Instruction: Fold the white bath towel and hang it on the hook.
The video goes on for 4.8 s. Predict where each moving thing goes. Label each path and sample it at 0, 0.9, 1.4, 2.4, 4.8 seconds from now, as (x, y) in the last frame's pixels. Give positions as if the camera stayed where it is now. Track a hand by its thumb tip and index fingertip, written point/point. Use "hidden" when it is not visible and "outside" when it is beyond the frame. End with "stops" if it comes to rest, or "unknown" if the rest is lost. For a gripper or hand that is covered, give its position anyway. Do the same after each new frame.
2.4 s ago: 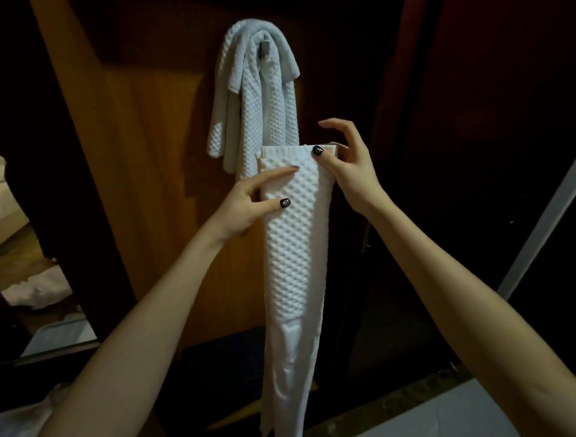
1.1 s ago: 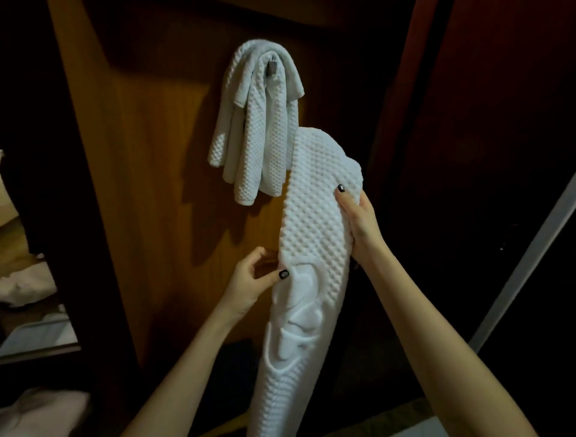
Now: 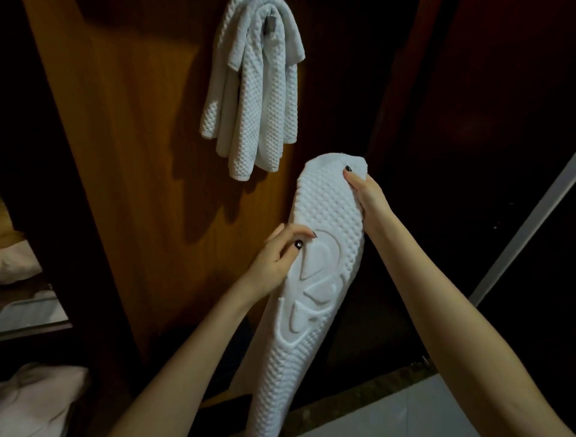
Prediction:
white waffle-textured bath towel: (315, 270) (323, 251) (331, 235) (317, 232) hidden
left hand: (299, 242)/(313, 229) (286, 240)/(286, 235) (296, 238)/(279, 257) (292, 264)/(280, 241) unknown
right hand: (344, 171)/(339, 172) (350, 182)/(337, 181) (357, 170)/(344, 169) (336, 170)/(332, 164) unknown

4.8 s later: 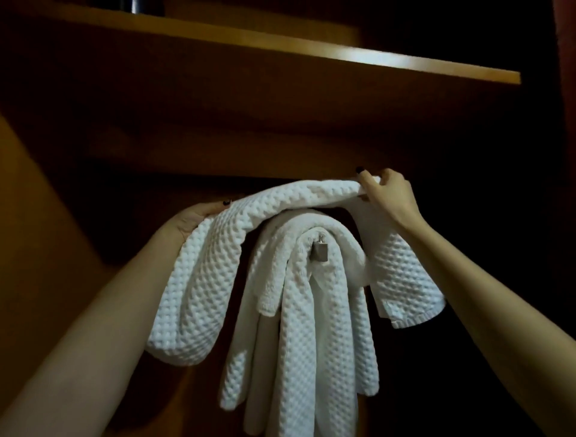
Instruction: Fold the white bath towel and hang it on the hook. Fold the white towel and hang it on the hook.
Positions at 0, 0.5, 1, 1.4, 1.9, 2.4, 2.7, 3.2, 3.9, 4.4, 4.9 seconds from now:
white waffle-textured bath towel: hidden hidden (273, 213) (280, 209) (281, 208) (281, 205) (276, 207) (223, 334) stops

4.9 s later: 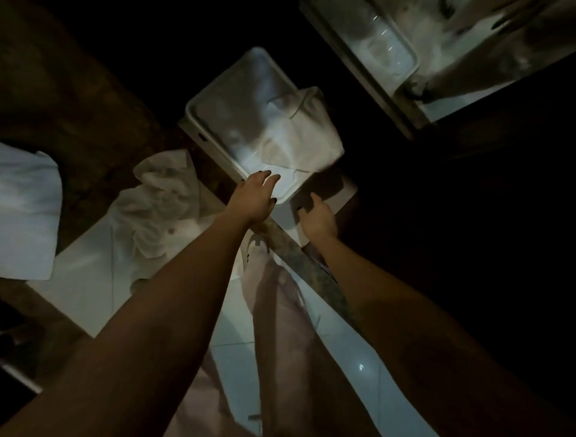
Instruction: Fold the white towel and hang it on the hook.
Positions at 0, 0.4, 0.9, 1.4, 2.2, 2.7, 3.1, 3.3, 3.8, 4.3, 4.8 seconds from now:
small white towel with blue emblem: (301, 135) (301, 135) (303, 135) (277, 190) outside outside outside outside outside outside outside
left hand: (273, 196)/(275, 169) (266, 169)/(270, 153) (271, 162)/(268, 158) (260, 161)/(263, 157) unknown
right hand: (301, 208)/(313, 192) (296, 174)/(300, 164) (302, 171)/(302, 172) (305, 183)/(305, 184) outside outside outside unknown

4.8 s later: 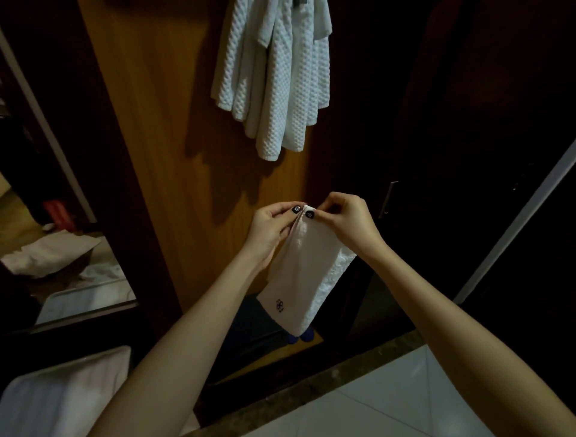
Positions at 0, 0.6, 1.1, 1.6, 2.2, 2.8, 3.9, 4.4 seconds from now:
small white towel with blue emblem: (304, 270) (307, 244) (329, 237) (329, 245) (298, 260) (305, 264) (360, 213) (383, 191)
left hand: (301, 212)/(305, 204) (281, 193)/(293, 186) (306, 198)/(318, 177) (316, 217)/(321, 181) (317, 202)/(318, 195) (316, 199)/(310, 198) (334, 271)/(327, 263) (337, 215)/(338, 214)
right hand: (307, 209)/(319, 216) (344, 209)/(367, 215) (358, 184)/(362, 164) (360, 188)/(357, 178) (324, 194)/(331, 197) (333, 197)/(345, 203) (385, 180)/(389, 188) (421, 176)/(422, 171)

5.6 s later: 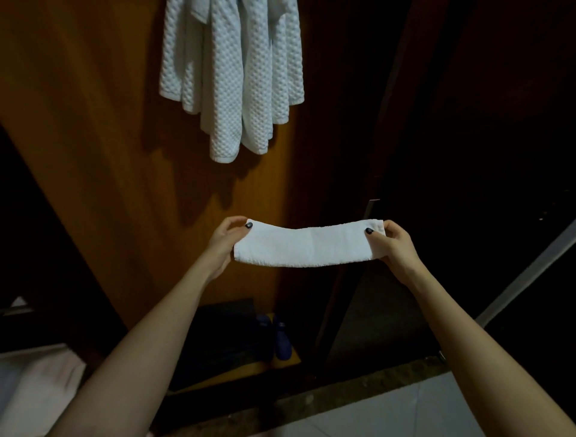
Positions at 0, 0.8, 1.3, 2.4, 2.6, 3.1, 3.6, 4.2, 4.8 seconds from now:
small white towel with blue emblem: (310, 245) (328, 261) (329, 271) (342, 257) (342, 257) (331, 222) (295, 83) outside outside
left hand: (249, 227)/(249, 220) (258, 259)/(258, 261) (263, 266)/(265, 262) (280, 290)/(277, 269) (274, 266)/(270, 267) (247, 205)/(248, 210) (186, 69)/(210, 63) outside outside
right hand: (366, 231)/(365, 231) (391, 230)/(389, 231) (393, 228)/(400, 242) (398, 218)/(403, 228) (402, 219)/(408, 228) (400, 197)/(406, 210) (381, 76)/(369, 57) outside outside

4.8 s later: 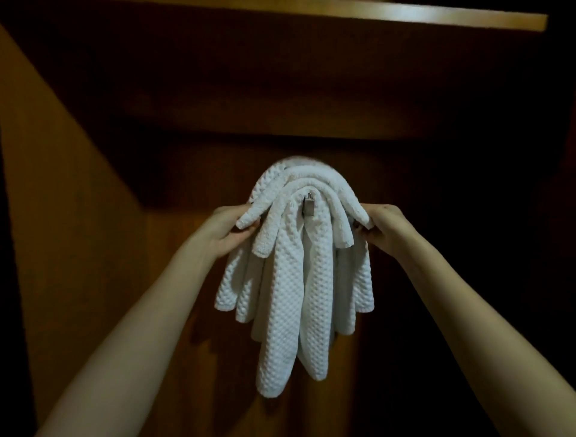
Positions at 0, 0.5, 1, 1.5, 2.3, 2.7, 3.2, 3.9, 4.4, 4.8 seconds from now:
left hand: (259, 213)/(263, 209) (285, 208)/(273, 183) (276, 348)/(259, 294) unknown
right hand: (355, 219)/(346, 215) (335, 206)/(331, 190) (306, 331)/(322, 297) outside unknown

